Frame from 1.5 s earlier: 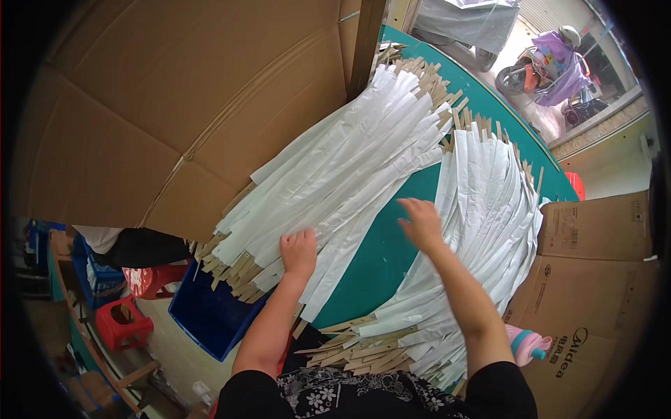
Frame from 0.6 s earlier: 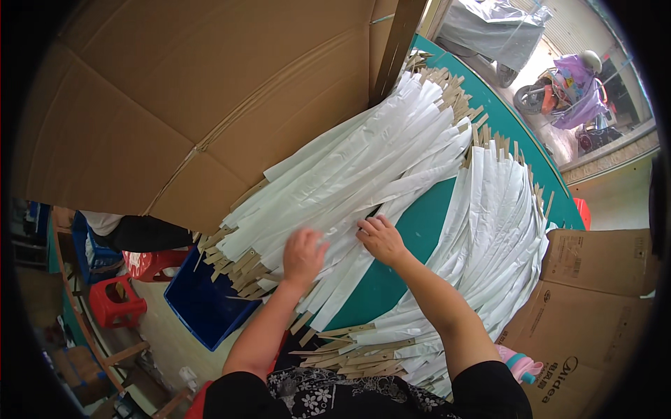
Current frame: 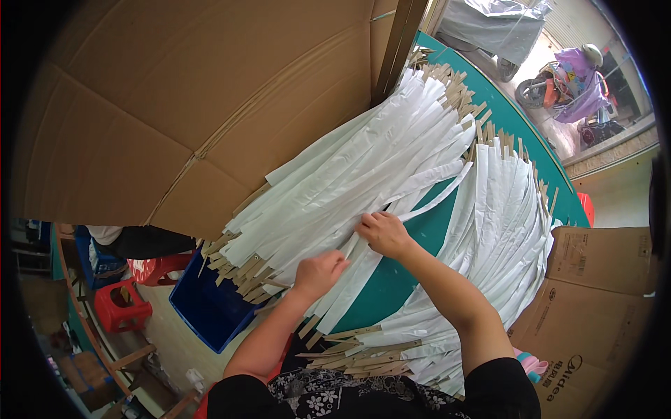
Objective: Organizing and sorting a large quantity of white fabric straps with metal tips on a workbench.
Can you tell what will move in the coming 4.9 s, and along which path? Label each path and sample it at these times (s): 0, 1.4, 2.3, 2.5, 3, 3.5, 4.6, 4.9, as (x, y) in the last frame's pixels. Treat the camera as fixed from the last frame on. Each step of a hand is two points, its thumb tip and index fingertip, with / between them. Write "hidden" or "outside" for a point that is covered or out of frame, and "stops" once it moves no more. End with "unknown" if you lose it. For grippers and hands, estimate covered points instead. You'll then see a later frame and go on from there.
bunch of white fabric straps: (369, 233) (366, 226) (375, 231) (382, 234) (387, 239) (380, 238) (393, 248) (389, 245)
left hand: (338, 263)/(335, 255) (341, 262)/(332, 245) (340, 263)/(336, 256) (356, 282)/(351, 270) (314, 239)/(315, 234) (345, 278)/(344, 272) (329, 235)/(322, 227) (317, 235)/(312, 227)
right hand: (368, 236)/(356, 227) (364, 226)/(350, 215) (368, 236)/(369, 234) (380, 245)/(377, 244) (382, 250)/(375, 247) (379, 249)/(375, 249) (384, 260)/(373, 259) (377, 255)/(366, 252)

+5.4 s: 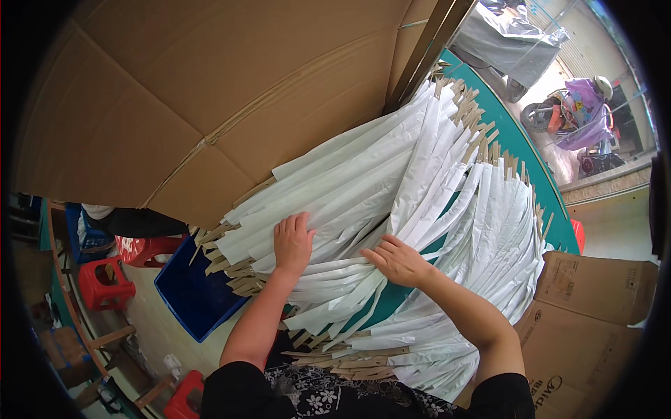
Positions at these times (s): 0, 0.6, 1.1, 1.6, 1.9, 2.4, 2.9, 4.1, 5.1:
bunch of white fabric straps: (390, 255) (393, 256) (392, 258) (397, 264) (396, 257) (397, 263) (398, 263) (401, 265) (423, 305)
left hand: (313, 231)/(308, 220) (331, 251)/(323, 247) (316, 238)/(312, 231) (330, 228)/(329, 213) (351, 277)/(347, 263) (321, 229)/(314, 220) (323, 211)/(318, 199) (337, 225)/(330, 212) (403, 351)/(386, 319)
right hand: (377, 263)/(371, 259) (379, 269)/(376, 266) (382, 268)/(360, 260) (385, 275)/(381, 271) (385, 265)/(382, 262) (387, 271)/(373, 263) (386, 272)/(379, 268) (388, 274)/(376, 268) (413, 322)/(407, 314)

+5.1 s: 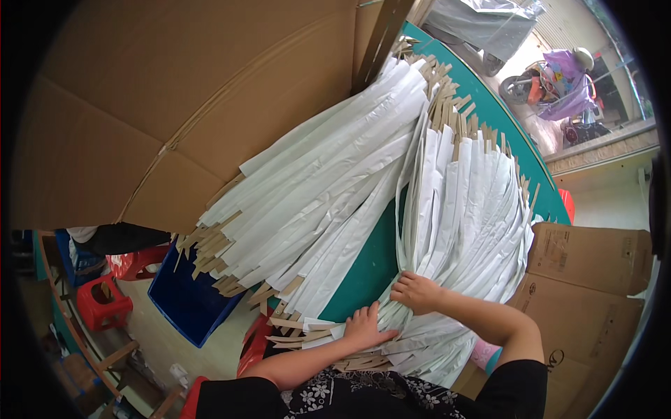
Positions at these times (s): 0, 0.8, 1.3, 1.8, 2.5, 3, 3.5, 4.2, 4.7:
bunch of white fabric straps: (411, 288) (428, 265) hidden hidden hidden hidden hidden hidden hidden
bunch of white fabric straps: hidden hidden (411, 250) (412, 251) (409, 237) (422, 237) (415, 240) (421, 239) (423, 240)
left hand: (397, 335)/(376, 304) (349, 282)/(345, 273) (345, 275)/(339, 262) (358, 280)/(362, 274) (373, 281)/(373, 268) (323, 243)/(320, 228) (375, 293)/(379, 283) (322, 242)/(328, 233) (330, 252)/(332, 248)
right hand: (403, 305)/(396, 298) (396, 244)/(382, 228) (394, 253)/(379, 245) (396, 253)/(383, 243) (386, 233)/(387, 223) (394, 234)/(405, 235) (396, 238)/(387, 223) (401, 232)/(401, 228) (401, 231)/(394, 215)

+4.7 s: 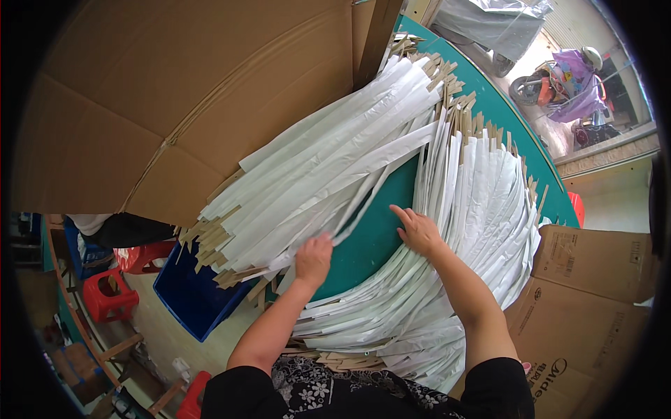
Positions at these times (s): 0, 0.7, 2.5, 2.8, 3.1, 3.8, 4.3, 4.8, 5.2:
bunch of white fabric straps: (423, 239) (419, 235) (414, 229) (415, 228) (419, 229) (416, 228) (415, 229) (416, 230) (409, 243)
left hand: (328, 250)/(331, 245) (319, 210)/(311, 185) (324, 213)/(325, 210) (327, 214)/(328, 212) (360, 254)/(363, 240) (326, 227)/(322, 220) (320, 203)/(313, 190) (343, 215)/(338, 211) (387, 276)/(383, 260)
right hand: (401, 230)/(394, 213) (402, 237)/(404, 237) (391, 222)/(394, 217) (393, 223)/(396, 219) (395, 221)/(396, 214) (394, 224)/(390, 205) (393, 222)/(385, 206) (395, 219)/(389, 203) (374, 221)/(373, 216)

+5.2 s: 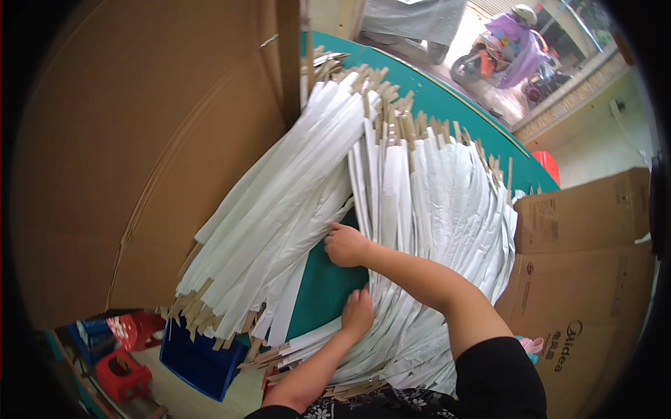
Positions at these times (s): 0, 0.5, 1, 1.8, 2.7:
bunch of white fabric straps: (384, 262) (412, 248) (448, 281) (425, 292) (425, 292)
left hand: (370, 302)/(362, 287) (369, 351)/(367, 341) (401, 403)/(399, 353) (375, 386)/(364, 352) (294, 272)/(286, 254)
right hand: (340, 253)/(338, 249) (398, 251)/(405, 240) (453, 250)/(447, 240) (366, 314)/(376, 306) (358, 290)/(370, 287)

